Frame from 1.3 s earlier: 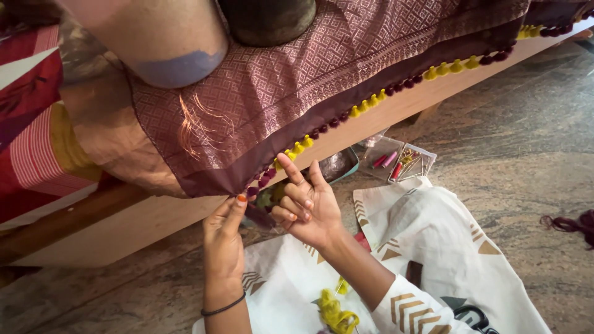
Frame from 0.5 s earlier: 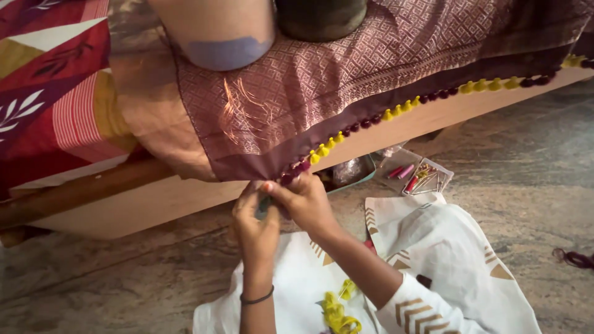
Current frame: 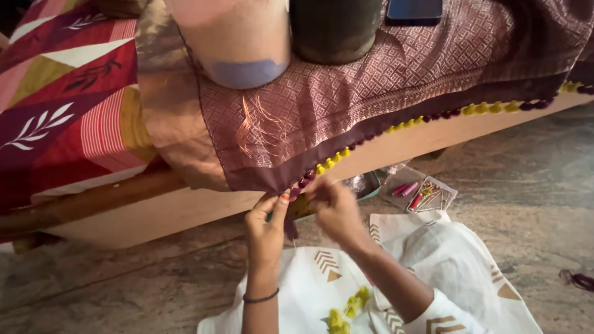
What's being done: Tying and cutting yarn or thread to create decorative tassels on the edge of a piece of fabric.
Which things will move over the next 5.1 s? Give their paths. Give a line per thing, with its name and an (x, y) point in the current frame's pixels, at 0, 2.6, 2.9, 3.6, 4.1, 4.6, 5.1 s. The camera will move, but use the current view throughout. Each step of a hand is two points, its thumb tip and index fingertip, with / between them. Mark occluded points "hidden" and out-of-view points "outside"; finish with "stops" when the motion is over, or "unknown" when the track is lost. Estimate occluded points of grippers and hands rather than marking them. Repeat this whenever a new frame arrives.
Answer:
maroon thread bundle with needle: (291, 225) (295, 212) (299, 211) (295, 222) (297, 219) (299, 216) hidden

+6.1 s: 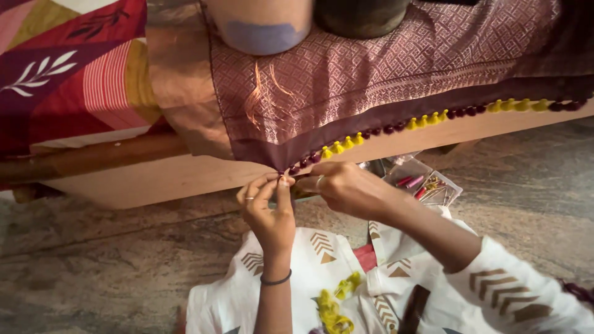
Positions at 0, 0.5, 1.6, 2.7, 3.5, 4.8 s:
maroon thread bundle with needle: hidden hidden (297, 203) (285, 200) hidden (292, 192)
left hand: (285, 182)/(289, 180) (282, 182)/(280, 177) (285, 177)/(291, 180) (275, 175)/(278, 176) (273, 173)/(274, 175) (272, 169)/(273, 173)
right hand: (320, 186)/(297, 177) (279, 177)/(275, 172) (299, 164)/(302, 161) (289, 184)/(291, 184) (285, 186)/(292, 165) (300, 176)/(299, 173)

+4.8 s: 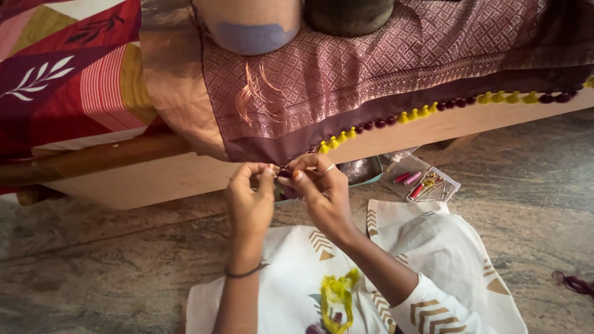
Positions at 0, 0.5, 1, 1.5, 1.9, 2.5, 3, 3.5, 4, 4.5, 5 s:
maroon thread bundle with needle: (289, 188) (298, 195) (296, 182) stops
thin copper thread: hidden hidden (289, 164) (279, 165) (269, 165) (279, 164) (287, 163) (289, 159) (292, 158) hidden hidden
left hand: (269, 166)/(270, 170) (287, 175)/(285, 169) (264, 172)/(261, 178) (287, 171)/(285, 166) (277, 168)/(274, 166) (279, 167)/(276, 163) (271, 166)/(276, 166) (277, 162)/(277, 165) (277, 163)/(277, 163) (295, 158)/(300, 177) (308, 162)/(300, 171)
right hand: (296, 172)/(295, 169) (296, 168)/(298, 167) (306, 165)/(308, 166) (298, 164)/(298, 161) (290, 168)/(286, 157) (290, 169)/(288, 163) (298, 163)/(296, 152) (298, 163)/(297, 155) (306, 156)/(306, 154) (313, 148)/(312, 149) (306, 154)/(307, 157)

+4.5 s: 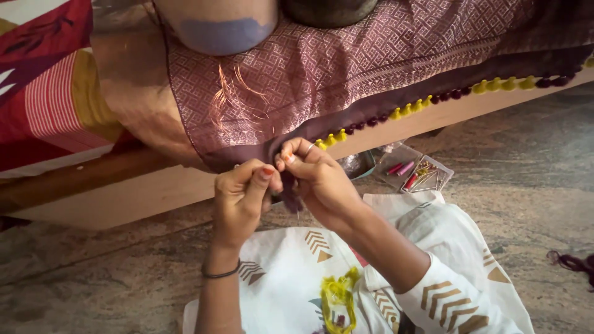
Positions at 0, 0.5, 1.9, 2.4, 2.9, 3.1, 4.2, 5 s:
black-handled scissors: hidden hidden (388, 247) (358, 225) (355, 226) (355, 221) (389, 203) (365, 173)
maroon thread bundle with needle: (291, 196) (291, 196) (269, 168) (266, 179) hidden hidden (286, 193) (282, 215)
left hand: (267, 167)/(275, 186) (280, 172)/(273, 181) (277, 166)/(250, 153) (256, 182)/(258, 180) (256, 183)/(258, 183) (258, 184)/(259, 184) (267, 167)/(272, 175) (272, 185)/(285, 183)
right hand: (286, 154)/(285, 155) (280, 161)/(282, 163) (401, 281)/(411, 270) (377, 253)/(387, 254) (373, 251)/(384, 251) (374, 248)/(387, 249) (411, 235)/(421, 224) (393, 211)/(400, 178)

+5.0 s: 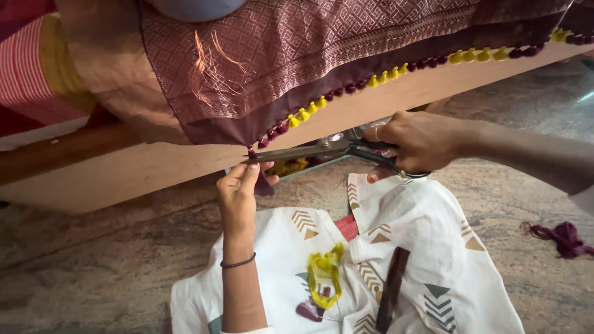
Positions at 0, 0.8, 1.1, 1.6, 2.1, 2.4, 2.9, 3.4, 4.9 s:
black-handled scissors: (345, 147) (342, 149) (349, 149) (419, 317) hidden hidden hidden hidden (342, 148)
maroon thread bundle with needle: (263, 181) (263, 181) (267, 193) (259, 188) (288, 200) (394, 221) stops
left hand: (254, 162)/(267, 160) (255, 159)/(266, 157) (252, 158)/(263, 159) (249, 172)/(261, 170) (267, 185)/(275, 183) (259, 178)/(256, 181) (223, 149)/(223, 143) (223, 149)/(223, 135) (250, 159)/(251, 152)
right hand: (372, 181)/(379, 150) (366, 187)/(371, 154) (374, 187)/(380, 162) (436, 323)/(426, 314) (318, 228)/(319, 228) (443, 244)/(447, 243) unknown

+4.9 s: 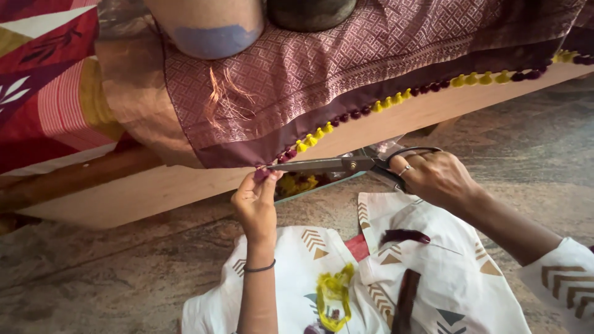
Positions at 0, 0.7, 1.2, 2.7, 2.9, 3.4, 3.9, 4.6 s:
black-handled scissors: (357, 163) (426, 317) hidden hidden hidden hidden outside outside
small maroon thread tuft: hidden hidden hidden (278, 172) (284, 191) hidden hidden hidden
left hand: (272, 173)/(273, 168) (256, 172)/(258, 167) (261, 173)/(264, 165) (243, 185)/(256, 173) (244, 182)/(258, 171) (264, 176)/(269, 171) (271, 162)/(272, 157) (297, 166)/(291, 156)
right hand: (406, 175)/(402, 164) outside/(438, 331) unknown

